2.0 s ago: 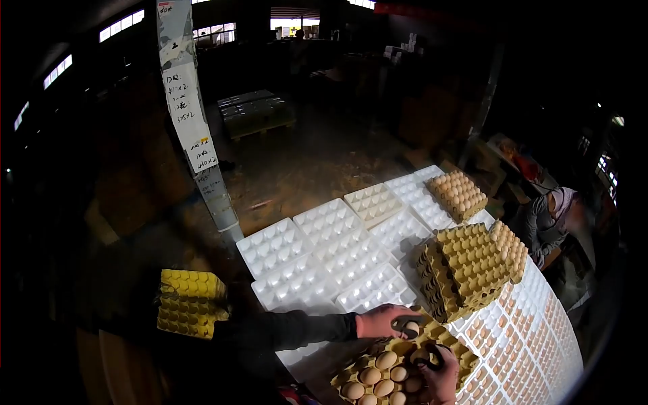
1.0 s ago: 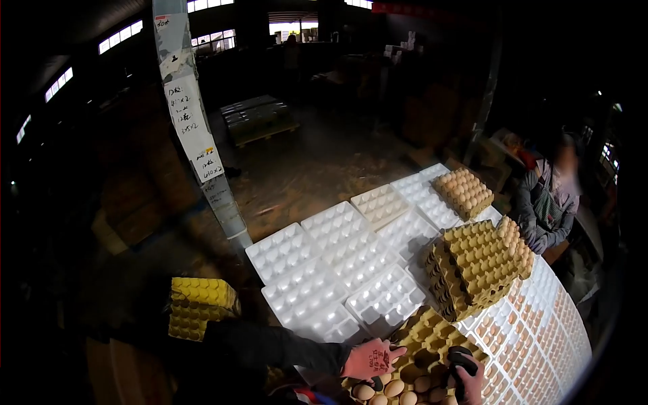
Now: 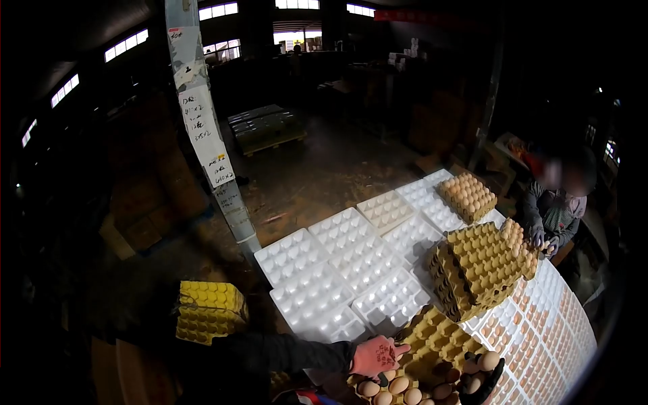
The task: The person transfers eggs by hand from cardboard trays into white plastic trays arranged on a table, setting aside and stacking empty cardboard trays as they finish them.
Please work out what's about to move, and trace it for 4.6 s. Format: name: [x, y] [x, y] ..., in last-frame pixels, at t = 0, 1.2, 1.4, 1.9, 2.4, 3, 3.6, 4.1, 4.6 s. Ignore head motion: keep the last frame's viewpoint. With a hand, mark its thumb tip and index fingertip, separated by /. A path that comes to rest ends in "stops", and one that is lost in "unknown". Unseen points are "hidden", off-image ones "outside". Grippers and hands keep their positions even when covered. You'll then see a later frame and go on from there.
handful of brown eggs: hidden [440, 328] [440, 329] [441, 330] [441, 332] outside outside hidden hidden
handful of brown eggs: [478, 370] [486, 384] [486, 383] [483, 383] outside outside outside hidden hidden
handful of brown eggs: hidden hidden hidden hidden hidden hidden hidden [462, 384] [450, 367]
handful of brown eggs: hidden hidden hidden hidden hidden hidden hidden [459, 400] outside
left hand: [372, 381]/[386, 365] [434, 310]/[449, 316] [433, 309]/[448, 315] [433, 309]/[447, 321] [436, 308]/[454, 323] outside outside [463, 382]/[479, 359] [465, 371]/[467, 360]
right hand: [499, 362]/[481, 349] [491, 380]/[487, 362] [492, 381]/[489, 362] [483, 387]/[503, 378] outside outside outside outside/[468, 391] outside/[476, 404]

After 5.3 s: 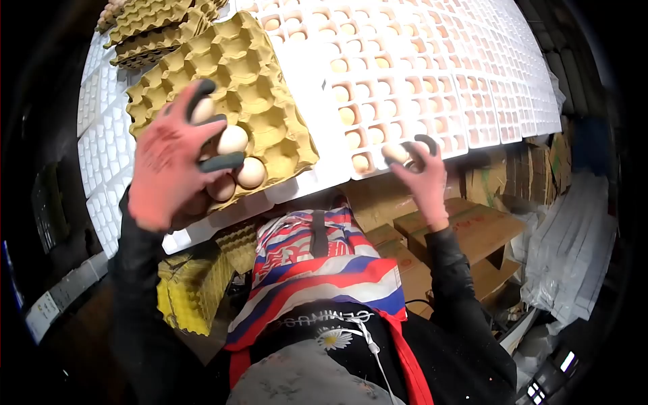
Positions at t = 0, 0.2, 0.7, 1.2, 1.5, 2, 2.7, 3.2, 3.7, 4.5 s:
handful of brown eggs: [204, 127] [327, 202] [310, 183] hidden hidden hidden hidden hidden hidden hidden
handful of brown eggs: [405, 153] [394, 149] [337, 116] hidden hidden hidden hidden hidden hidden hidden
handful of brown eggs: hidden [194, 201] [194, 201] [194, 201] [194, 201] [194, 201] [173, 215] [175, 196] [255, 46] [298, 50]
handful of brown eggs: hidden [210, 167] [210, 167] [210, 167] [210, 167] [210, 167] [198, 141] [250, 135] [298, 42] hidden
left hand: [230, 163]/[224, 122] [324, 225]/[332, 197] [324, 197]/[321, 177] [317, 78]/[304, 66] [358, 89]/[351, 66] [173, 189]/[148, 154] [179, 235]/[157, 198] [186, 225]/[176, 188] [283, 72]/[249, 42] [300, 65]/[295, 50]
right hand: [393, 166]/[407, 145] [386, 163]/[386, 145] [326, 117]/[321, 93] [389, 96]/[391, 77] [354, 147]/[348, 127] [264, 176]/[239, 142] [162, 157]/[153, 113] [216, 124]/[213, 122] [303, 42]/[290, 31] [369, 40]/[362, 28]

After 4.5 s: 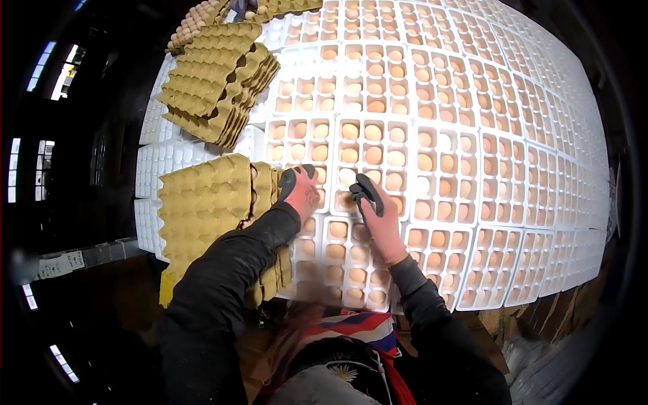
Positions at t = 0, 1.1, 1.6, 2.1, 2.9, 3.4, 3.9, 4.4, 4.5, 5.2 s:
stack of empty cardboard egg trays: [218, 81] [218, 81] [212, 80] [194, 76] [138, 160] [192, 224] [166, 240] [248, 325] [257, 312] [240, 297]
left hand: [304, 195]/[306, 175] [296, 25]/[296, 7] [155, 84]/[149, 84] [148, 105]/[147, 98] [93, 223]/[97, 197] [152, 292]/[159, 265] [149, 297]/[155, 272] [259, 353]/[265, 354] [272, 344]/[279, 345] [246, 318]/[248, 318]
right hand: [362, 201]/[365, 179] [414, 147]/[425, 129] [207, 87]/[226, 71] [180, 109]/[193, 90] [142, 193]/[139, 155] [236, 307]/[229, 283] [246, 288]/[223, 257] [230, 325]/[222, 306] [243, 309]/[234, 294] [243, 295]/[238, 284]

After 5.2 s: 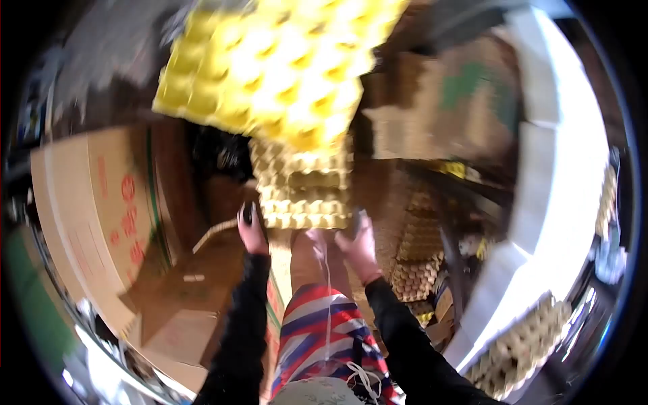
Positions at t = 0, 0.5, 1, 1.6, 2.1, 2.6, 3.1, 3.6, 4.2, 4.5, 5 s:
yellow-brown cardboard egg tray: [521, 349] [521, 349] [521, 349] [521, 349] [521, 349] [521, 349] [515, 355] [522, 358] [564, 260] stops
handful of brown eggs: hidden hidden [582, 343] [583, 345] [581, 304] [570, 300] [560, 283] stops
handful of brown eggs: hidden hidden [550, 385] [541, 381] [562, 337] [555, 313] [550, 305] stops

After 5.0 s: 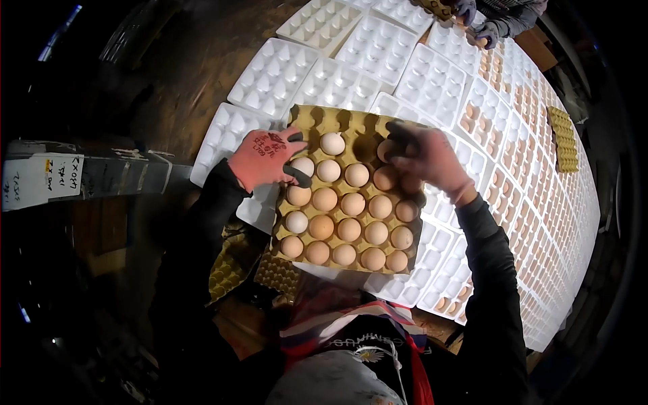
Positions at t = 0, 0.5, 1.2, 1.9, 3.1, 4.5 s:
handful of brown eggs: hidden [294, 192] [438, 162] hidden hidden hidden
handful of brown eggs: [393, 151] [334, 139] [462, 175] hidden hidden hidden
left hand: [292, 177]/[302, 142] [304, 205]/[280, 195] [428, 197]/[442, 163] [477, 162]/[489, 148] [359, 178]/[362, 142] [371, 135]/[364, 93]
right hand: [398, 159]/[391, 125] [340, 156]/[342, 139] [467, 185]/[474, 175] [501, 186]/[512, 175] [385, 219]/[386, 203] [455, 207]/[462, 182]

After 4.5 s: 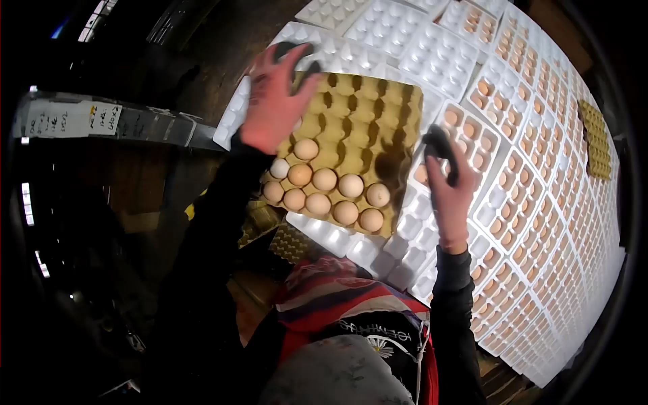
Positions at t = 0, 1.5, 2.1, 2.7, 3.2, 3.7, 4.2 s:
handful of brown eggs: [285, 195] [252, 191] [274, 203] [437, 242] [485, 235] hidden hidden
handful of brown eggs: [310, 168] [315, 168] [440, 276] [499, 223] [489, 246] hidden hidden
handful of brown eggs: hidden hidden [350, 197] [350, 197] [350, 197] [350, 197] [303, 164]
handful of brown eggs: hidden hidden [375, 207] [375, 207] [375, 207] [375, 207] [410, 222]
left hand: [314, 75]/[305, 42] [279, 200]/[262, 169] [280, 202]/[290, 172] [356, 238]/[369, 201] [465, 247]/[477, 232] [459, 290]/[476, 283] [301, 175]/[313, 148]
right hand: [427, 158]/[436, 132] [309, 181]/[315, 149] [470, 280]/[452, 260] [489, 234]/[500, 218] [484, 250]/[496, 239] [516, 270]/[531, 251] [395, 238]/[400, 198]

